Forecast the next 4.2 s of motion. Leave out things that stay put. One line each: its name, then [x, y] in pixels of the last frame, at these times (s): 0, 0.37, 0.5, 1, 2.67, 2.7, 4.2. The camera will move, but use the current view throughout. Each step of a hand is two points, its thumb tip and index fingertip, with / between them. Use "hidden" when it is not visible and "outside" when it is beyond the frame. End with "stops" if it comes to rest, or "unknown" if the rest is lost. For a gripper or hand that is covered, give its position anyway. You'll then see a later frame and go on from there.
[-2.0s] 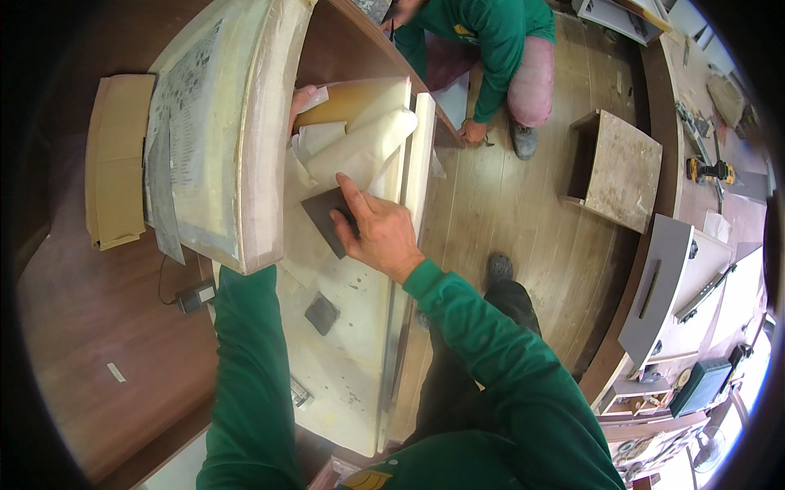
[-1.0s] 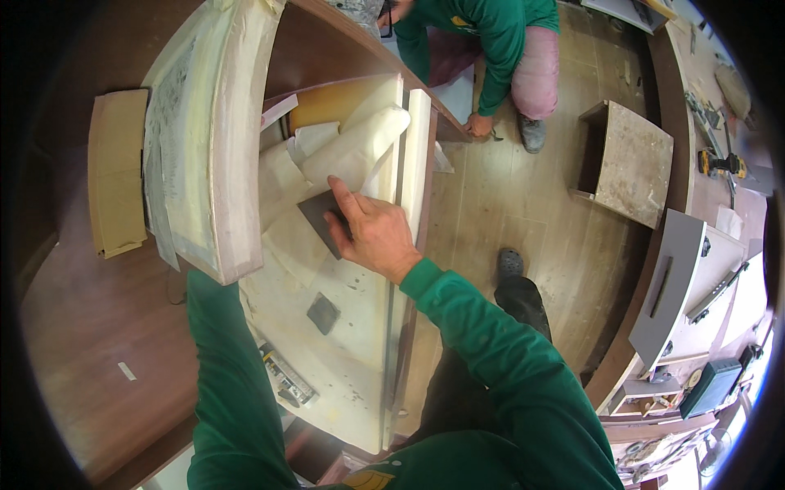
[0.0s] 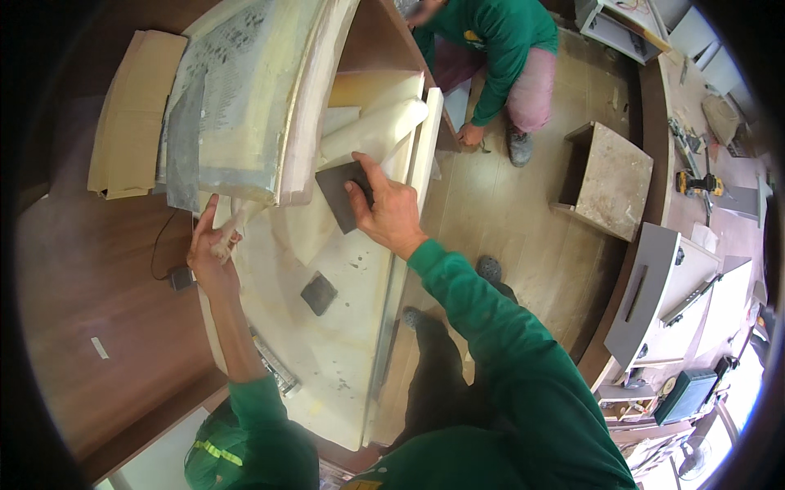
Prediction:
dark metal scraper blade: [342, 191] [359, 193] [427, 171] [449, 98] [429, 103] [429, 103] [417, 63]
crumpled masking tape wad: [227, 239] [281, 304] [284, 308] [328, 205] [340, 220] [340, 219] [342, 213]
left hand: [212, 229]/[218, 208] [258, 281]/[268, 274] [264, 279]/[279, 280] [314, 167]/[325, 181] [311, 184]/[328, 194] stops
right hand: [352, 188]/[359, 156] [376, 174]/[386, 151] [440, 168]/[450, 150] [467, 129]/[461, 104] [447, 122]/[442, 107] [447, 121]/[442, 106] [438, 67]/[427, 61]

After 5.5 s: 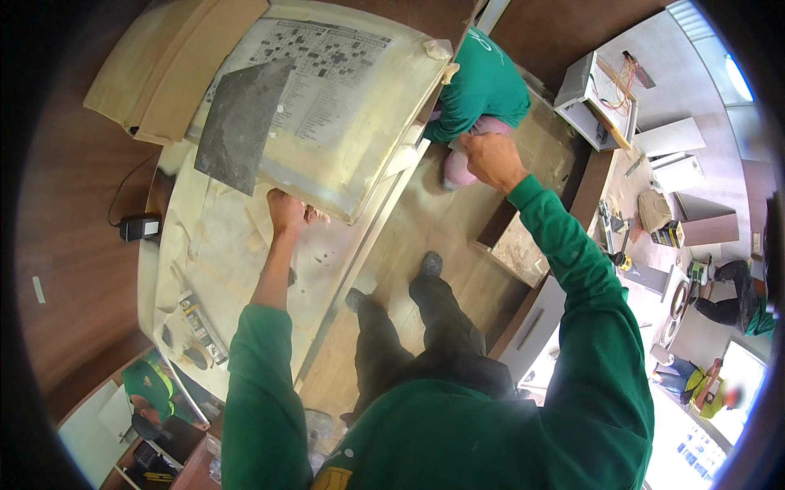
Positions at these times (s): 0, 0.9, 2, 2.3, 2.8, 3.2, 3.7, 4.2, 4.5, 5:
dark metal scraper blade: [457, 147] [447, 145] [424, 158] [425, 158] [409, 167] [405, 161] [400, 154] stops
crumpled masking tape wad: [314, 214] hidden hidden hidden [297, 212] [287, 210] [283, 210] [273, 210] stops
left hand: [298, 176]/[305, 193] [287, 193]/[299, 184] [292, 193]/[306, 191] [297, 190]/[308, 189] [290, 184]/[292, 191] [284, 182]/[287, 190] [279, 182]/[283, 189] [270, 179]/[275, 190] stops
right hand: [466, 151]/[466, 144] [451, 139]/[449, 130] [434, 150]/[435, 153] [436, 150]/[436, 152] [428, 168]/[420, 166] [424, 161]/[416, 165] [418, 158]/[410, 160] [416, 158]/[406, 161] stops

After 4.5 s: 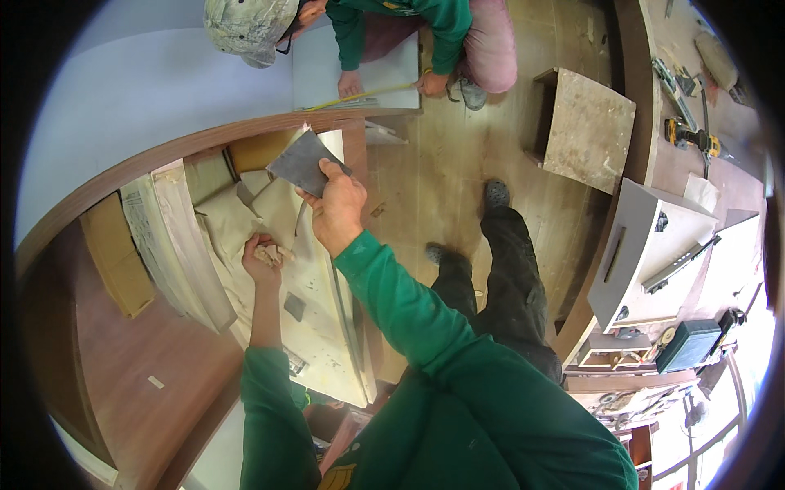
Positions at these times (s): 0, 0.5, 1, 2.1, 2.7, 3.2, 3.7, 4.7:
dark metal scraper blade: [305, 164] [304, 168] [300, 153] [325, 168] [325, 165] [327, 169] [318, 158] [316, 159]
right hand: [328, 158]/[325, 161] [327, 161]/[323, 164] [327, 148]/[322, 152] [343, 159]/[345, 157] [344, 157]/[343, 158] [344, 158]/[345, 155] [336, 152]/[337, 153] [334, 152]/[336, 150]

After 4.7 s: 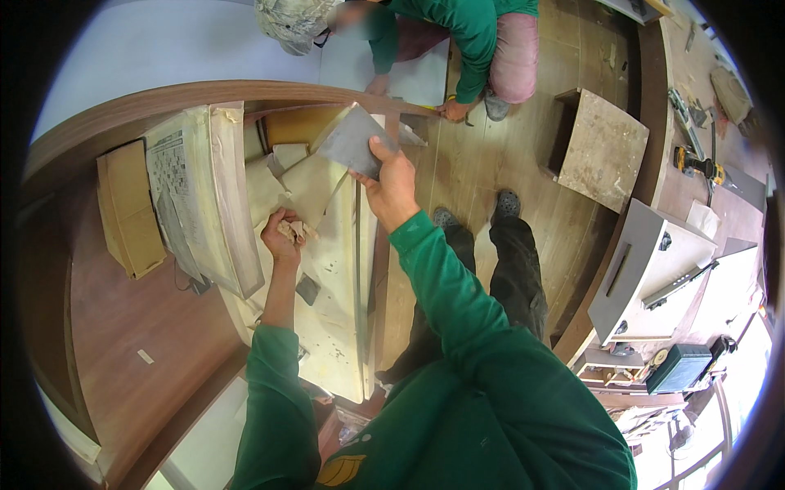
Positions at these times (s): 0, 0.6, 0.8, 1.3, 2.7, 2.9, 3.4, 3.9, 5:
dark metal scraper blade: [355, 142] [385, 152] [412, 164] [461, 194] [442, 164] [389, 134] [367, 136] [364, 136] [397, 132]
crumpled masking tape wad: [293, 230] [293, 228] [288, 229] [331, 139] [293, 171] [305, 202] [313, 211] stops
left hand: [278, 209]/[288, 214] [275, 205]/[288, 213] [271, 204]/[284, 213] [339, 124]/[334, 124] [275, 145]/[286, 150] [294, 170]/[302, 182] [301, 175]/[307, 186] stops
right hand: [374, 137]/[374, 137] [402, 142]/[400, 137] [429, 155]/[427, 151] [474, 184]/[471, 179] [460, 154]/[457, 150] [407, 123]/[410, 120] [385, 130]/[389, 128] [380, 129]/[386, 130] [407, 122]/[404, 119]

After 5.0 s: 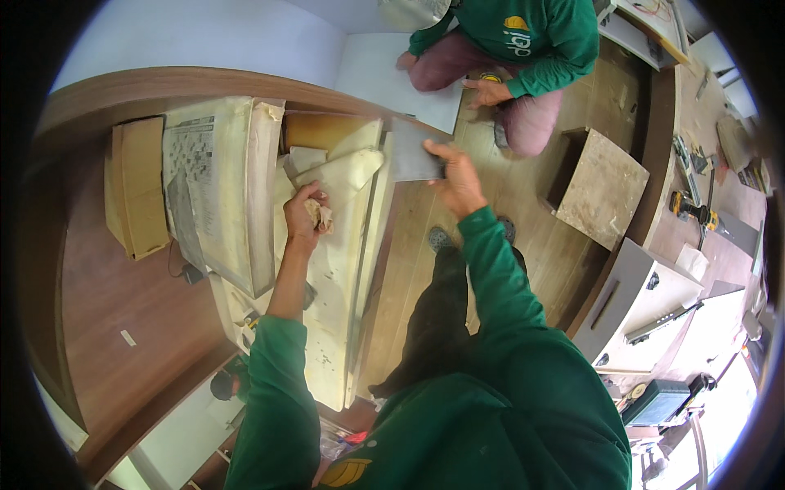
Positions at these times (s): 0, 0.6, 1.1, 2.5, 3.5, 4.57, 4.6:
dark metal scraper blade: [415, 152] [417, 114] [413, 123] [413, 116] [402, 137] [525, 298] [516, 298]
crumpled masking tape wad: [319, 216] [320, 220] [320, 218] [322, 219] [324, 210] [356, 254] [357, 267]
left hand: [313, 180]/[317, 194] [313, 183]/[317, 198] [313, 184]/[319, 199] [314, 184]/[320, 199] [312, 176]/[324, 195] [333, 237]/[343, 232] [340, 251]/[349, 242]
right hand: [427, 143]/[423, 140] [424, 110]/[420, 105] [424, 119]/[424, 114] [424, 113]/[421, 106] [368, 167]/[380, 148] [529, 286]/[524, 275] [526, 283]/[521, 273]

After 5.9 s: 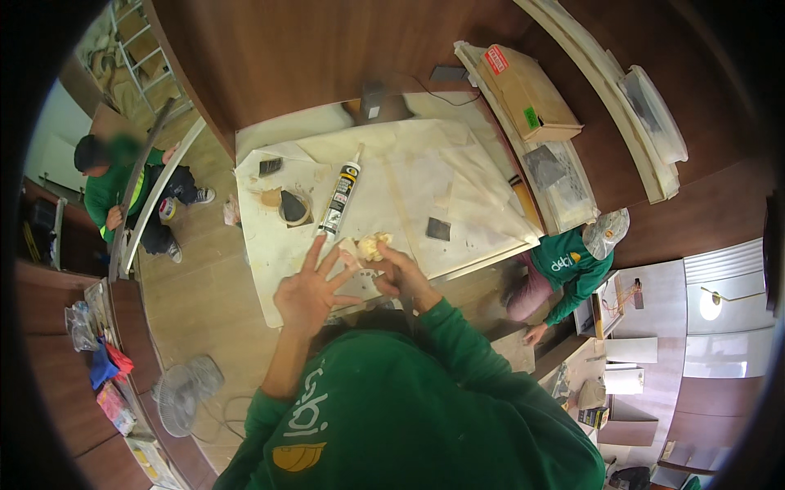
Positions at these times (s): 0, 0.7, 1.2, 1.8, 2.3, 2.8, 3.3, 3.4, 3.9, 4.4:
dark metal scraper blade: [410, 312] [433, 292] hidden hidden [311, 319] [309, 325] [379, 293] [395, 285] [433, 223] [417, 201]
crumpled masking tape wad: [372, 247] [404, 251] [401, 280] [355, 280] [262, 286] [265, 290] [248, 264] [249, 256] [289, 181] [300, 142]
left hand: [295, 276]/[326, 236] [353, 286]/[381, 243] [249, 310]/[350, 253] [187, 409]/[216, 327] [242, 248]/[280, 250] [255, 257]/[269, 278] [239, 225]/[252, 249] [234, 221]/[254, 242] [288, 172]/[289, 173] [303, 140]/[302, 139]
right hand: [382, 240]/[361, 254] [413, 248]/[404, 251] [410, 306]/[382, 274] [364, 332]/[332, 289] [266, 298]/[256, 267] [268, 303]/[263, 274] [348, 237]/[352, 250] [373, 228]/[373, 246] [452, 186]/[425, 206] [424, 202]/[419, 195]

